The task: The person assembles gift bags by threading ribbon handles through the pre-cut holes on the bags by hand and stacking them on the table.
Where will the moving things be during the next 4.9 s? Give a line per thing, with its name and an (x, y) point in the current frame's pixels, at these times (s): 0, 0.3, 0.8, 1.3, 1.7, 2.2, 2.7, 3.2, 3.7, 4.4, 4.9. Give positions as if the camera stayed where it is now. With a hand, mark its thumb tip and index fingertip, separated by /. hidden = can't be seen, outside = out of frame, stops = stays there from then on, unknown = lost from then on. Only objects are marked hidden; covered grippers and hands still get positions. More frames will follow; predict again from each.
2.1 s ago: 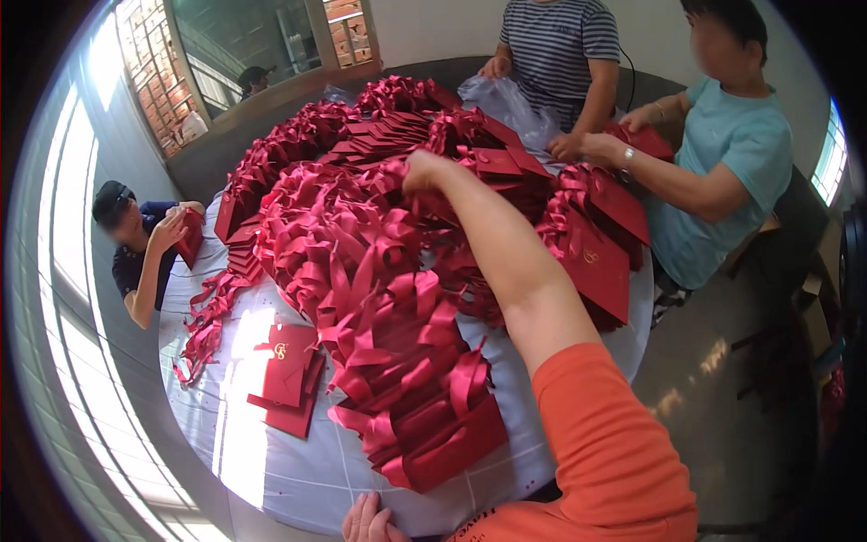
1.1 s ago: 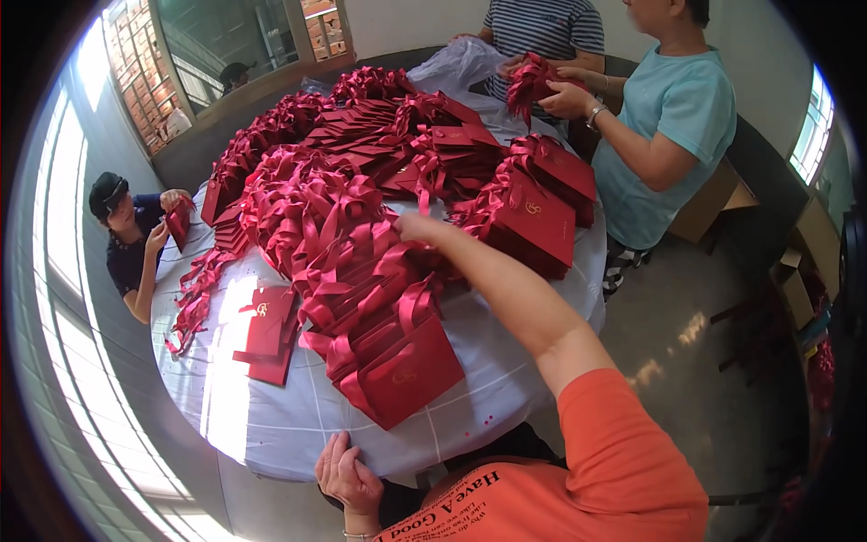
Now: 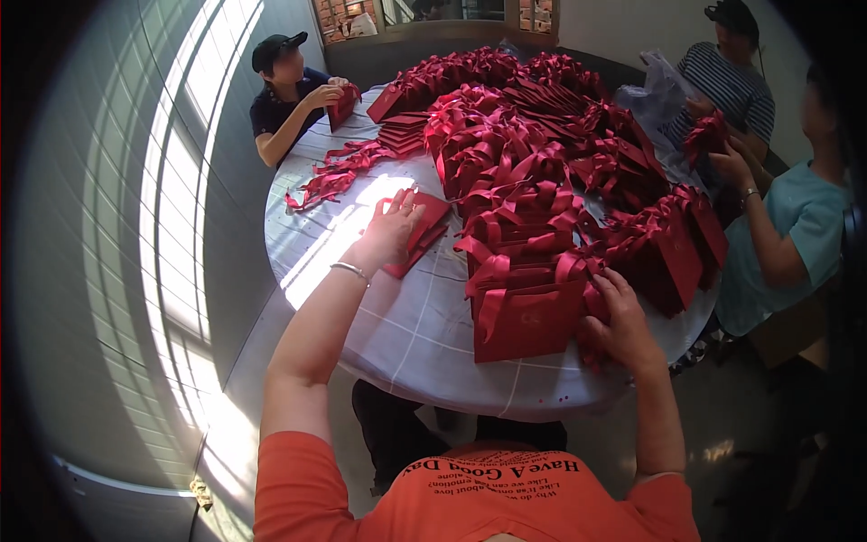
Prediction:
red paper gift bag with gold logo: (410, 224) (407, 234) (394, 243) (406, 390) (436, 444) (471, 451) (460, 453) (463, 442) (457, 443) (334, 417) (356, 414)
bunch of loose red ribbons: (593, 309) (612, 330) stops
left hand: (397, 239)/(414, 203) (389, 250)/(403, 223) (368, 260)/(382, 239) (415, 429)/(408, 436) (441, 474)/(452, 462) (444, 430)/(445, 425) (433, 428)/(435, 429) (445, 413)/(448, 411) (446, 407)/(447, 410) (280, 397)/(287, 390) (307, 396)/(314, 391)
right hand: (587, 322)/(598, 276) (605, 306)/(623, 270) (520, 372)/(519, 365) (444, 371)/(451, 324) (446, 431)/(432, 410) (476, 426)/(474, 410) (613, 379)/(616, 374) (645, 388)/(643, 371) (632, 373)/(635, 366) (638, 354)/(640, 344) (638, 346)/(642, 335)

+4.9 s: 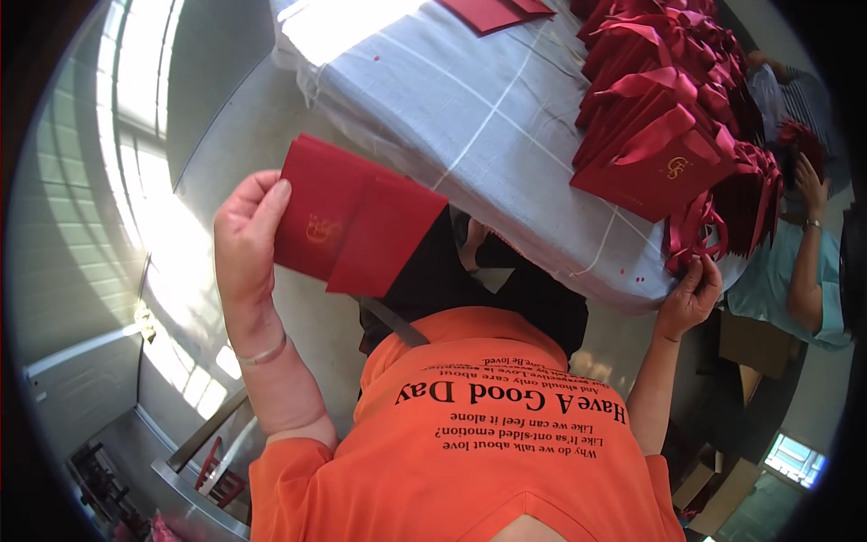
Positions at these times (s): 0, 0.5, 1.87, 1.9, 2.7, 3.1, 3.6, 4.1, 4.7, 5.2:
red paper gift bag with gold logo: (355, 220) (345, 248) hidden hidden hidden (339, 310) (428, 288) (508, 313) (515, 299) (500, 301)
red satin ribbon handle: hidden hidden hidden hidden hidden hidden (513, 289) (561, 254) (562, 275) (540, 270)
left hand: (280, 183)/(292, 176) (276, 221)/(286, 213) (363, 325)/(364, 327) (362, 325)/(363, 327) (345, 347)/(340, 344) (314, 231)/(312, 250) (450, 172)/(411, 204) (540, 231)/(521, 248) (513, 263)/(529, 233) (501, 271)/(521, 242)
right hand: (696, 263)/(704, 255) (695, 264)/(700, 256) (584, 288)/(584, 277) (582, 287)/(582, 275) (558, 279)/(561, 267) (541, 285)/(546, 270) (536, 309)/(543, 293) (551, 272)/(567, 266) (559, 278)/(581, 269) (549, 276)/(559, 268)

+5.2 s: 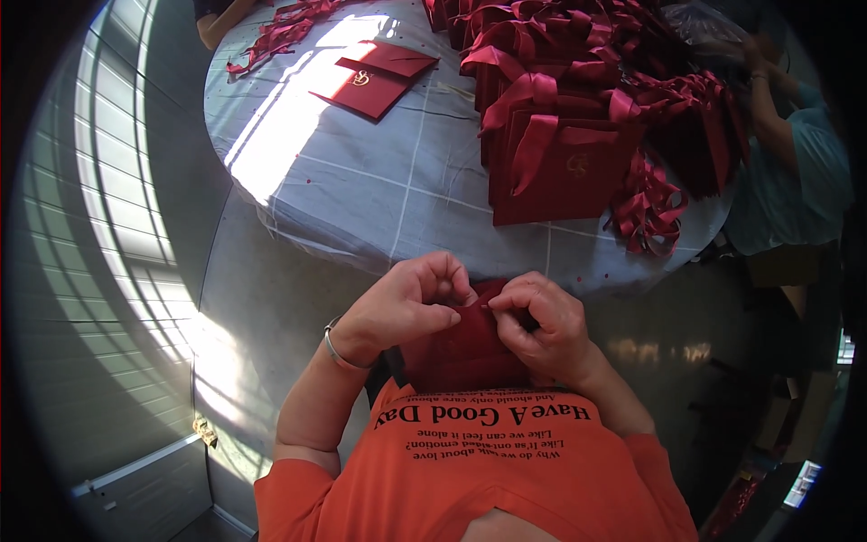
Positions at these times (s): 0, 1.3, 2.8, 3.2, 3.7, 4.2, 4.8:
red paper gift bag with gold logo: (461, 344) (489, 369) (490, 355) (489, 351) (491, 349) (482, 345) (485, 341)
red satin ribbon handle: (488, 308) hidden (474, 268) (524, 326) (566, 299) (485, 266) (487, 264)
left hand: (455, 319)/(464, 290) (477, 314)/(480, 278) (481, 320)/(479, 306) (489, 303)/(486, 289) (496, 291)/(491, 281) (450, 303)/(467, 289) (446, 312)/(453, 288)
right hand: (501, 308)/(500, 301) (499, 310)/(505, 290) (520, 350)/(523, 305) (546, 366)/(546, 320) (664, 327)/(670, 283) (509, 302)/(516, 296) (510, 293)/(520, 288)

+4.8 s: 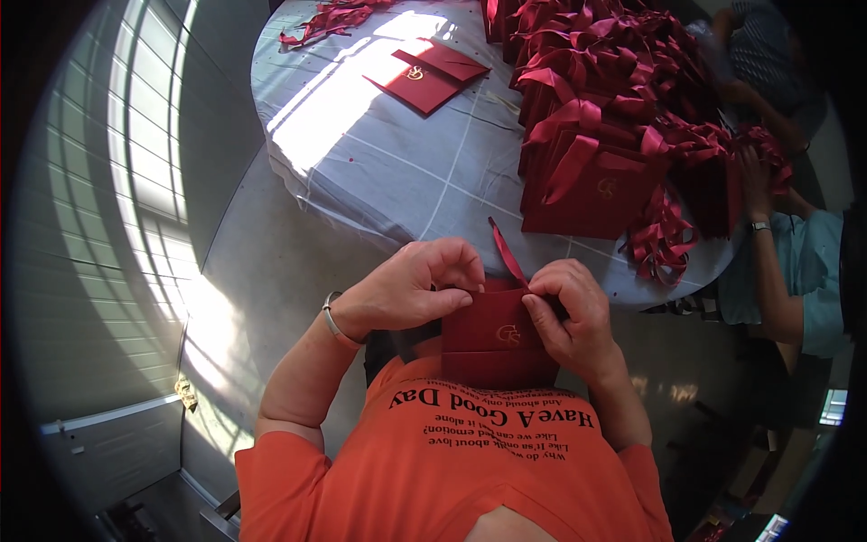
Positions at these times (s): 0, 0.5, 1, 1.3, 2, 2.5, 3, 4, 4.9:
red paper gift bag with gold logo: (499, 336) (494, 342) (485, 346) (488, 346) (483, 344) (479, 344) (468, 353) (511, 352) (511, 354)
red satin ribbon handle: (512, 264) (504, 272) (501, 275) (503, 276) (508, 269) (513, 266) (511, 260) (528, 362) (502, 346)
left hand: (467, 303)/(476, 282) (468, 309)/(473, 286) (471, 302)/(477, 282) (472, 307)/(479, 284) (475, 306)/(477, 286) (474, 299)/(479, 277) (469, 298)/(476, 280) (473, 327)/(476, 307) (465, 329)/(469, 307)
right hand: (528, 294)/(539, 291) (516, 296)/(529, 291) (504, 298)/(507, 288) (503, 298)/(511, 292) (513, 308)/(509, 301) (502, 314)/(504, 310) (490, 309)/(492, 305) (490, 321)/(459, 293) (481, 236)/(477, 215)

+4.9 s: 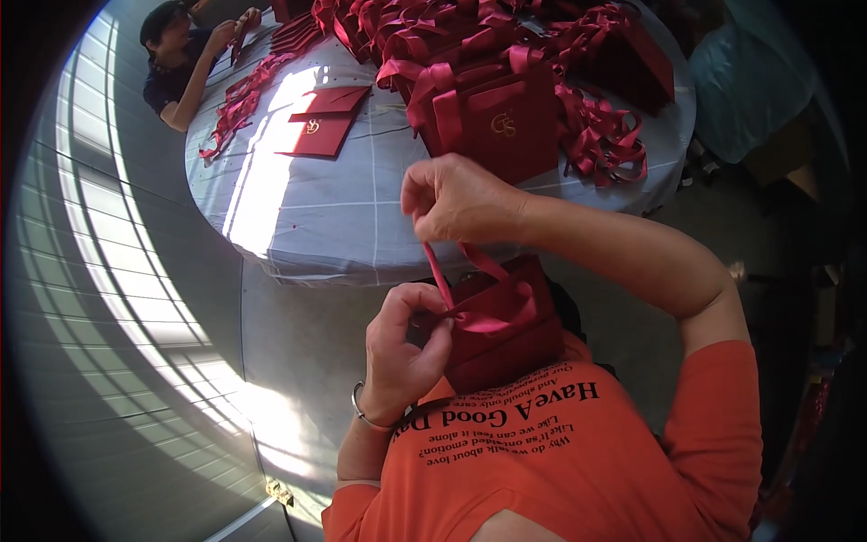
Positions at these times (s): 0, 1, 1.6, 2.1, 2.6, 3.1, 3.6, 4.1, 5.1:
red paper gift bag with gold logo: (499, 325) (481, 334) (324, 241) (324, 243) (326, 240) (324, 238) stops
red satin ribbon handle: (490, 321) (467, 300) (348, 216) (341, 223) (342, 223) (346, 225) stops
left hand: (446, 322)/(434, 301) (426, 325)/(408, 304) (326, 171)/(335, 163) (333, 167)/(343, 163) (334, 167)/(342, 161) (328, 219)/(323, 196) unknown
right hand: (420, 235)/(409, 218) (493, 294)/(496, 276) (419, 269)/(396, 240) (372, 210)/(365, 163) (422, 207)/(395, 184) (425, 227)/(415, 213) (451, 230)/(437, 212) (427, 210)/(416, 192) (458, 251)/(451, 232)

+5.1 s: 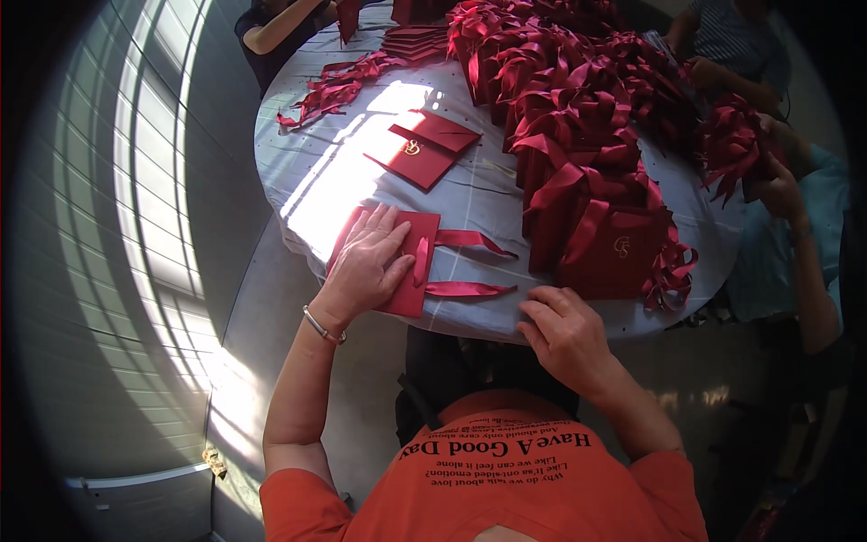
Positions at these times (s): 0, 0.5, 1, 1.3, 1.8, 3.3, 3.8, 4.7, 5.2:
red paper gift bag with gold logo: (387, 260) (387, 264) (341, 368) (423, 387) (443, 408) (501, 409) (487, 411) (490, 400) (489, 402)
red satin ribbon handle: (423, 262) (435, 257) (399, 313) (380, 344) (403, 365) hidden hidden hidden hidden
red satin ribbon handle: hidden hidden hidden hidden hidden (562, 338) (490, 376) (519, 335) (500, 350)
left hand: (410, 258)/(407, 223) (422, 324)/(414, 266) (293, 363)/(301, 344) (382, 397)/(393, 374) (403, 401)/(389, 377) (496, 379)/(499, 364) (489, 382)/(492, 357) (481, 367)/(490, 349) (483, 365)/(492, 339)
right hand: (523, 325)/(525, 308) (447, 370)/(442, 313) (456, 384)/(443, 351) (464, 374)/(458, 320) (460, 387)/(446, 364) (593, 317)/(592, 313) (509, 369)/(522, 373) (525, 322)/(522, 322) (508, 357)/(512, 345)

